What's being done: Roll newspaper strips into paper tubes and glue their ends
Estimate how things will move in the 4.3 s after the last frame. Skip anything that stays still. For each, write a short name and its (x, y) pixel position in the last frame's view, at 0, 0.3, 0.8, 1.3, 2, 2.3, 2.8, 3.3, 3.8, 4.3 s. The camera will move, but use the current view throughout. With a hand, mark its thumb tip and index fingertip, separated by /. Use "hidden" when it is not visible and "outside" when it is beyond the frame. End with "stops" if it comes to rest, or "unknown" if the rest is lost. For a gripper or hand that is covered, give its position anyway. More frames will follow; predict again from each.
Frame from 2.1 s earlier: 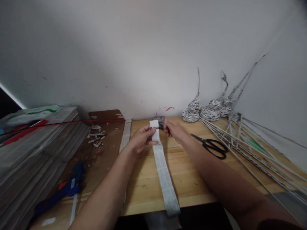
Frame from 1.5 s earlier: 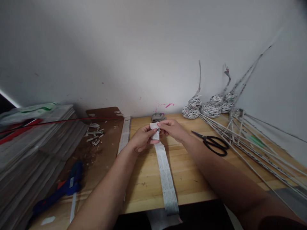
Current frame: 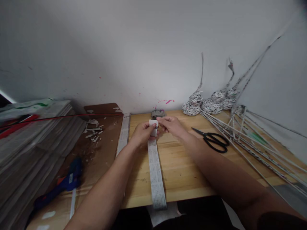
right hand: (157, 118)/(158, 124) (160, 121)/(163, 117) (161, 117)/(160, 117) (158, 123)/(155, 123) (157, 121)/(156, 125) (157, 120)/(157, 124) (157, 118)/(160, 125) (157, 122)/(155, 124) (157, 122)/(155, 124) (156, 122)/(157, 125)

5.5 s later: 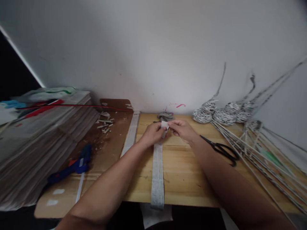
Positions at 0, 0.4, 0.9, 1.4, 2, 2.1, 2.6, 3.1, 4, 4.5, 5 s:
left hand: (168, 128)/(169, 131) (168, 129)/(170, 130) (172, 134)/(172, 132) (171, 128)/(170, 128) (171, 130)/(170, 131) (171, 129)/(171, 130) (170, 128)/(170, 129) (171, 127)/(171, 130) (173, 133)/(172, 130) (174, 130)/(172, 131) (174, 130)/(171, 130)

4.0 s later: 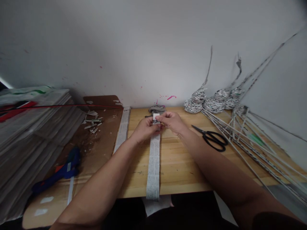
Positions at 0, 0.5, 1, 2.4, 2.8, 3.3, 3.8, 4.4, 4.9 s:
left hand: (164, 125)/(163, 122) (164, 123)/(163, 124) (164, 122)/(161, 123) (167, 124)/(167, 127) (169, 128)/(168, 129) (170, 127)/(169, 130) (169, 126)/(170, 131) (172, 128)/(171, 133) (171, 128)/(172, 133)

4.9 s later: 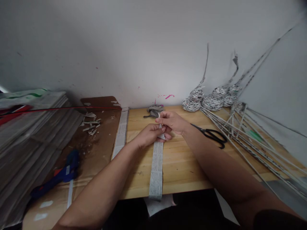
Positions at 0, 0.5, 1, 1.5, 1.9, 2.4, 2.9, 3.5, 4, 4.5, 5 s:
newspaper strip: (158, 157) (157, 156) (156, 155) (155, 155) (154, 154) (154, 154) (152, 153) (151, 154) (150, 154) (148, 153) (148, 152)

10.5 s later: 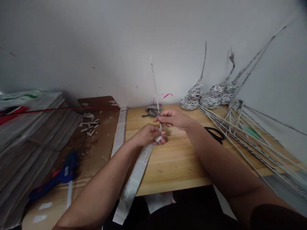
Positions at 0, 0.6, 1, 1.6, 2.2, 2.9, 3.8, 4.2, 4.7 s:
right hand: (156, 119)/(158, 121) (156, 121)/(159, 122) (157, 123)/(160, 123) (159, 111)/(157, 118) (154, 123)/(158, 125) stops

